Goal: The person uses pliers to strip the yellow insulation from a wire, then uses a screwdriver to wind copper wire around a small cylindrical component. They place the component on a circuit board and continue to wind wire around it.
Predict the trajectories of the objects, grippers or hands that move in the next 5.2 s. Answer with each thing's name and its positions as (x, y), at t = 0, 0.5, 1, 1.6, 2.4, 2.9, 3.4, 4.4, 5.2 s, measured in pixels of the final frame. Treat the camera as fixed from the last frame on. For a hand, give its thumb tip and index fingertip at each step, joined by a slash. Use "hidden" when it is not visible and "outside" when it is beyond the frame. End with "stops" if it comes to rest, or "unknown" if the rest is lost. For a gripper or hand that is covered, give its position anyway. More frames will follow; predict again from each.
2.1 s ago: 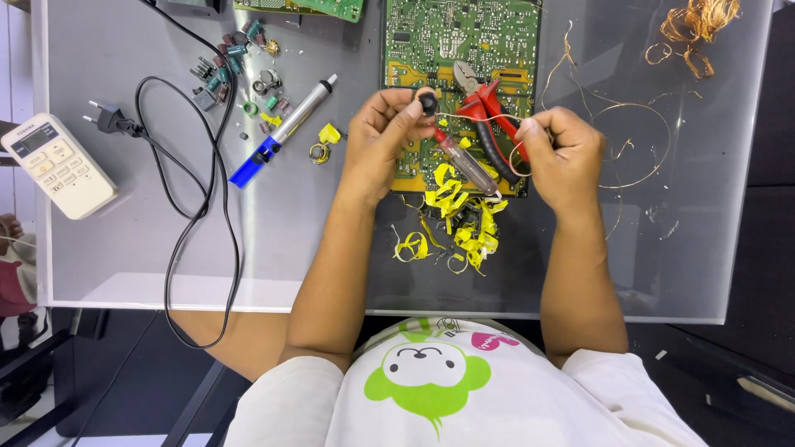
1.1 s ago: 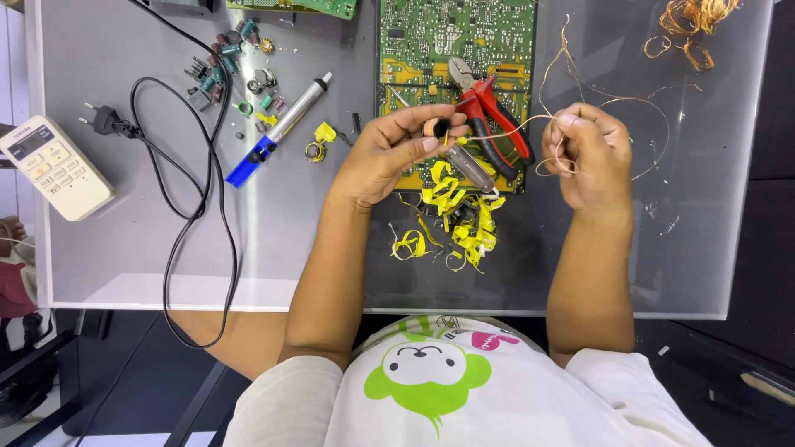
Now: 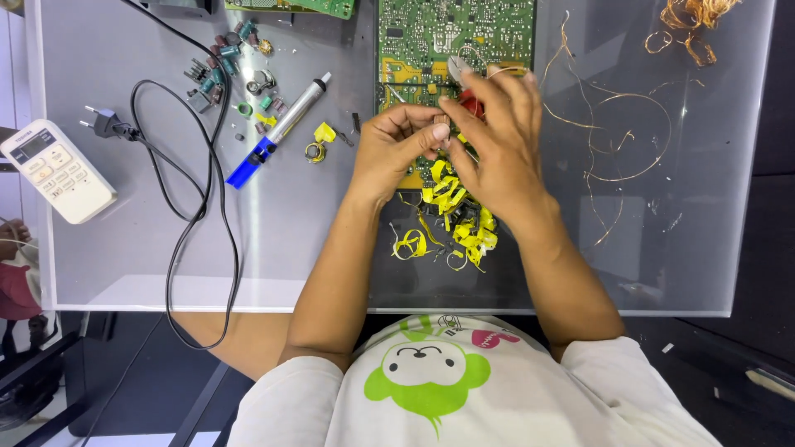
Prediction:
small black spool wound with copper: (441, 123) (432, 107) (432, 101) (392, 94) (421, 79) stops
long thin copper wire: (602, 118) (602, 118) (602, 118) (602, 118) (568, 73) (626, 114) (622, 138) (617, 153) (639, 153)
short copper wire strand: (503, 71) (491, 100) (501, 102) (533, 158) (519, 135) stops
left hand: (444, 131)/(443, 116) (427, 118)/(427, 98) (417, 115)/(422, 91) (392, 98)/(386, 81) (421, 105)/(412, 78) (477, 86)/(466, 49) (393, 54)/(399, 26) (500, 134)/(514, 130) (481, 110)/(490, 108)
right hand: (445, 136)/(442, 100) (445, 158)/(448, 150) (528, 102)/(527, 105) (604, 117)/(593, 96) (595, 15)/(591, 27) (520, 70)/(524, 67) (514, 105)/(517, 104) (497, 121)/(501, 117) (551, 95)/(540, 70)

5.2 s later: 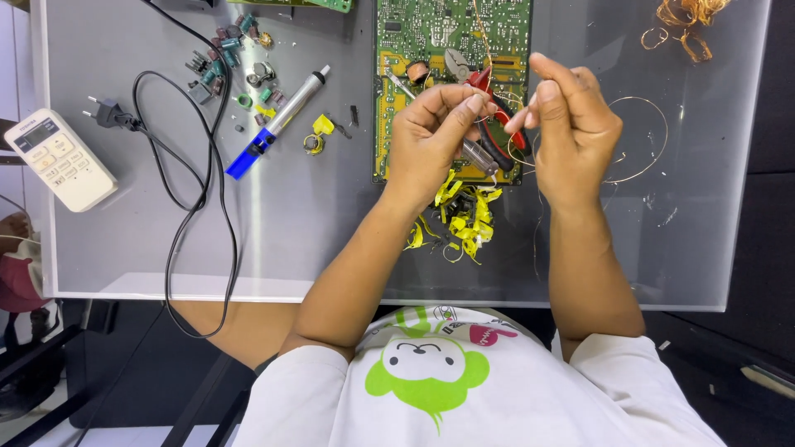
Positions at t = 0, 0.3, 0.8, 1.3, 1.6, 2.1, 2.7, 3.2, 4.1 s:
long thin copper wire: (626, 139) (611, 141) (607, 145) (562, 161) (547, 180) (521, 184) (530, 196) (512, 162) (502, 154)
left hand: (476, 101)/(485, 100) (483, 107)/(491, 100) (487, 109)/(487, 96) (456, 86)/(458, 84) (450, 94)/(459, 87) (447, 60)/(458, 50) (527, 77)/(534, 72) (524, 81)/(528, 89) (512, 85)/(516, 88)
right hand: (545, 86)/(534, 62) (508, 107)/(505, 83) (497, 110)/(491, 104) (646, 71)/(639, 56) (590, 132)/(588, 130) (582, 168)/(555, 170) (750, 105)/(735, 81) (522, 160)/(501, 155) (511, 179)/(487, 173)

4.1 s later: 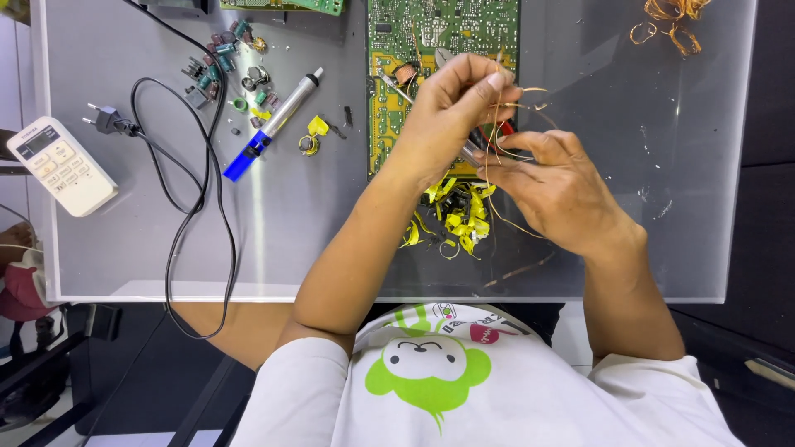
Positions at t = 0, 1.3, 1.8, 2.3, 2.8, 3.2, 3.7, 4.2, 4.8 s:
long thin copper wire: (493, 149) (517, 130) (520, 134) (509, 154) (510, 154) (504, 154) (499, 139) (495, 160) (489, 187)
left hand: (499, 81)/(504, 83) (497, 96)/(493, 109) (512, 102)/(520, 100) (523, 129)/(528, 118) (531, 128)/(533, 114) (523, 100)/(524, 92) (501, 96)/(498, 94) (491, 162)/(492, 139) (478, 200)/(488, 193)
right hand: (503, 173)/(479, 169) (576, 131)/(576, 105) (544, 121)/(553, 107) (526, 117)/(527, 107) (534, 116)/(519, 88) (537, 125)/(506, 95) (523, 121)/(522, 100) (506, 147)/(505, 149) (499, 172)/(498, 170)

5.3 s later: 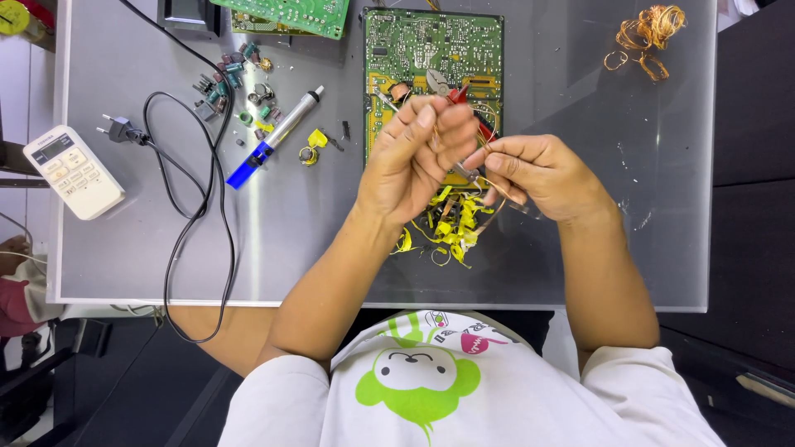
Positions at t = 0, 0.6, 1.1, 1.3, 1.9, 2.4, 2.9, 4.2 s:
long thin copper wire: (487, 180) (467, 134) (504, 148) (493, 154) (464, 129) (469, 142) (474, 137) (483, 112)
left hand: (427, 118)/(442, 104) (434, 92)/(441, 88) (473, 168)/(491, 163) (468, 180)/(491, 178) (462, 144)/(465, 124) (482, 164)/(489, 146) (473, 161)/(485, 145) (474, 138)/(485, 111)
right hand: (486, 162)/(472, 163) (496, 175)/(478, 171) (530, 132)/(527, 129) (521, 134)/(517, 125) (468, 173)/(473, 174) (481, 169)/(480, 180) (491, 165)/(480, 158) (483, 174)/(470, 170)

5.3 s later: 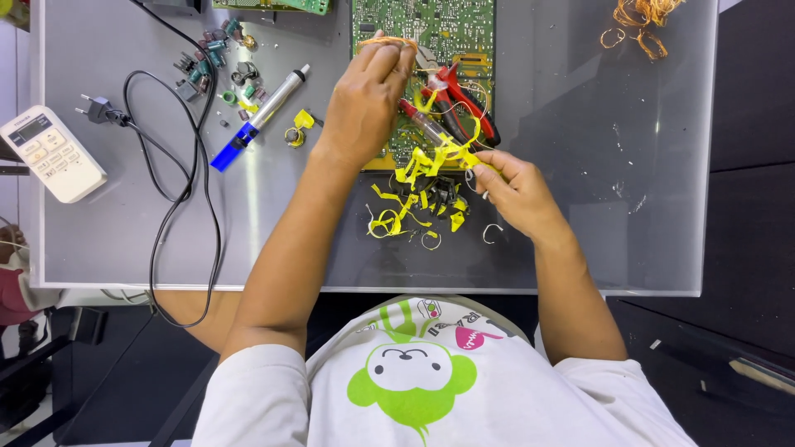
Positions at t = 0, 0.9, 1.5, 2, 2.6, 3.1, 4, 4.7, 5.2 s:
long thin copper wire: (390, 42) (418, 103) (380, 79) (341, 34) (424, 98) (451, 138) (465, 134) (441, 136) (439, 127)
tangle of yellow insulation strips: (437, 171) (442, 201) stops
left hand: (404, 64)/(414, 44) (427, 128)/(432, 114) (394, 106)/(399, 87) (333, 52)/(339, 74) (419, 109)/(400, 141) (445, 127)/(467, 116) (459, 141)/(471, 128) (440, 128)/(452, 117) (435, 124)/(445, 114)
right hand: (479, 171)/(470, 161) (449, 158)/(473, 118) (473, 166)/(470, 166) (471, 179)/(466, 169) (479, 137)/(458, 119) (480, 134)/(461, 116) (490, 144)/(476, 144) (473, 142)/(458, 126) (459, 136)/(451, 117)

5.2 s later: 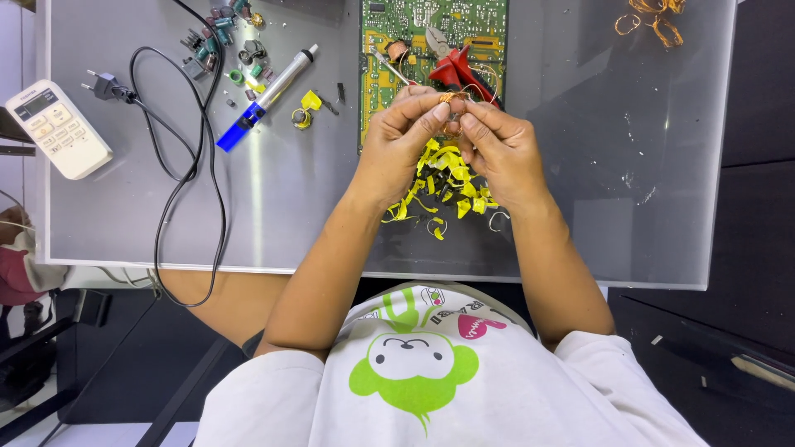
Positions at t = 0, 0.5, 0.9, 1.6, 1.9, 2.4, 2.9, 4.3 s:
long thin copper wire: (447, 109) (450, 119) (449, 126) (454, 127) (461, 131) (457, 127) (462, 141) (455, 130)
left hand: (443, 105)/(454, 95) (438, 115)/(448, 104) (436, 123)/(446, 114) (440, 112)/(437, 106) (443, 125)/(439, 126) (458, 128)/(452, 130) (448, 140)/(446, 134) (440, 129)/(437, 141)
right hand: (467, 119)/(459, 100) (467, 119)/(458, 109) (464, 128)/(452, 119) (490, 118)/(463, 119) (458, 136)/(469, 131) (470, 112)/(461, 107) (474, 116)/(471, 110) (447, 138)/(453, 124)

